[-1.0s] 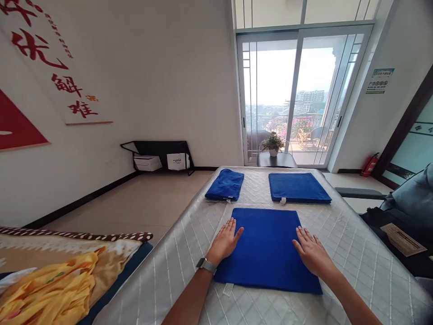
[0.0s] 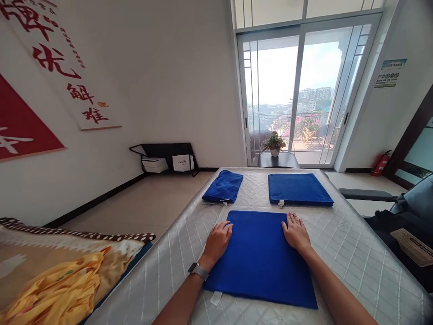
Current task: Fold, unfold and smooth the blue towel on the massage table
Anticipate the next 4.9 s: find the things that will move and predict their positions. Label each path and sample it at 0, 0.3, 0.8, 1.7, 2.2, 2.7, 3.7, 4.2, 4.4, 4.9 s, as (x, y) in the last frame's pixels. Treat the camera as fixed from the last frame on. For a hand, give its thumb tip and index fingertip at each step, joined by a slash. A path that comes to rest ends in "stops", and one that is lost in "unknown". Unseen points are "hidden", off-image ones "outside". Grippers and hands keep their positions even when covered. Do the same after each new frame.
left hand: (233, 229)/(236, 227) (278, 250)/(276, 245) (288, 226)/(283, 217) (242, 221)/(237, 212) (243, 221)/(237, 213) (275, 247)/(273, 228) (239, 236)/(232, 223) (239, 236)/(232, 223) (239, 237)/(232, 223) (251, 243)/(246, 226)
right hand: (284, 224)/(289, 214) (284, 224)/(289, 214) (286, 226)/(288, 215) (285, 224)/(289, 214) (284, 243)/(290, 229) (284, 245)/(290, 230) (284, 244)/(290, 230) (287, 255)/(291, 238) (286, 265)/(293, 247) (286, 265)/(292, 248)

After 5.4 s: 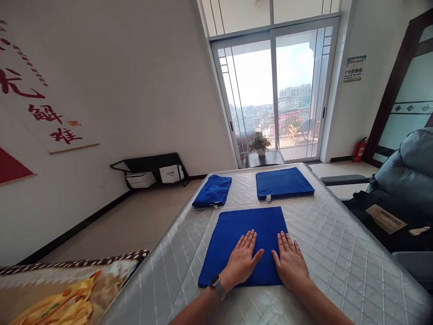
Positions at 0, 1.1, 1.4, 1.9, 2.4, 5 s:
blue towel: (250, 244) (250, 244) (249, 244) (248, 240) (250, 236) (277, 258)
left hand: (260, 253)/(257, 234) (206, 298)/(213, 286) (202, 292)/(208, 289) (211, 305)/(211, 277) (201, 284)/(211, 276) (236, 212)/(235, 208)
right hand: (274, 252)/(278, 236) (278, 278)/(274, 279) (295, 281)/(289, 284) (286, 250)/(284, 256) (287, 255)/(281, 256) unknown

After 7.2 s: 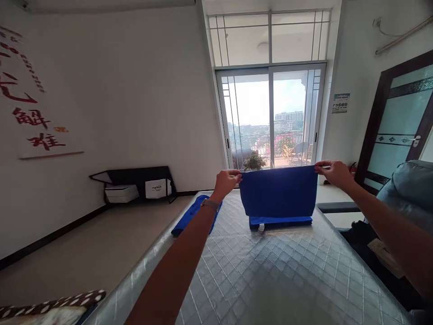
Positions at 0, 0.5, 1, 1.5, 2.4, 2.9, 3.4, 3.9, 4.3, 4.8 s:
blue towel: (279, 193) (277, 206) stops
blue towel: (192, 214) (192, 214) (192, 214) (192, 214) (192, 214) (192, 214) (192, 214) (199, 212) (197, 212) (178, 216)
left hand: (243, 177)/(243, 176) (254, 221)/(258, 219) (253, 225)/(256, 225) (258, 223)/(260, 218) (279, 214)/(274, 209) unknown
right hand: (314, 168)/(315, 170) (308, 214)/(305, 214) (310, 220)/(306, 217) (307, 219)/(304, 216) unknown

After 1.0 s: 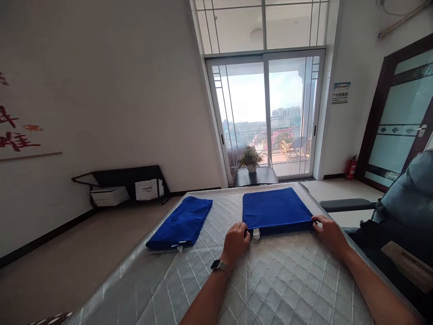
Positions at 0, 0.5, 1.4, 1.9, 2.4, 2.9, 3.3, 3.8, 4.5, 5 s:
blue towel: (183, 222) (183, 222) (183, 222) (183, 222) (183, 222) (180, 218) (178, 219) (151, 225) (169, 187) (140, 171)
left hand: (246, 233)/(249, 233) (251, 231)/(254, 225) (277, 218)/(271, 212) unknown

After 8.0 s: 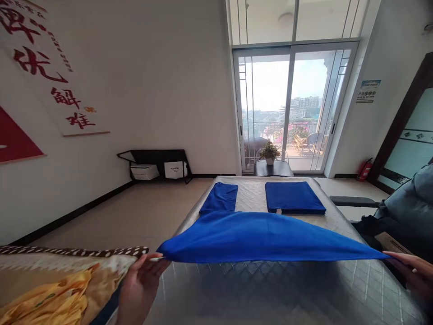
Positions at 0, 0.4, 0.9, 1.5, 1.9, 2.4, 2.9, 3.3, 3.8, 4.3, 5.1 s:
blue towel: (267, 237) (268, 262) (270, 267) (272, 272) (272, 265) (263, 263) (264, 271) stops
left hand: (147, 250)/(157, 261) (182, 292)/(181, 292) unknown

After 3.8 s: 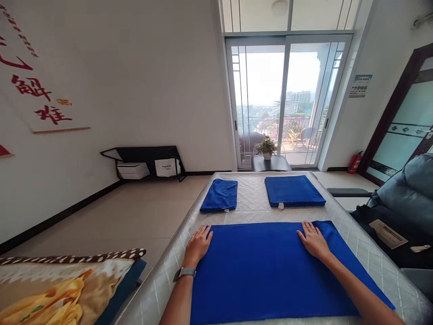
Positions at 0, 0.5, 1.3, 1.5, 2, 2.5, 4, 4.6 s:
right hand: (294, 232)/(298, 222) (324, 233)/(322, 223) (326, 232)/(329, 223) (329, 229)/(331, 223) (224, 243)/(228, 229) (267, 235)/(269, 224) (231, 243)/(236, 229) (315, 232)/(319, 223)

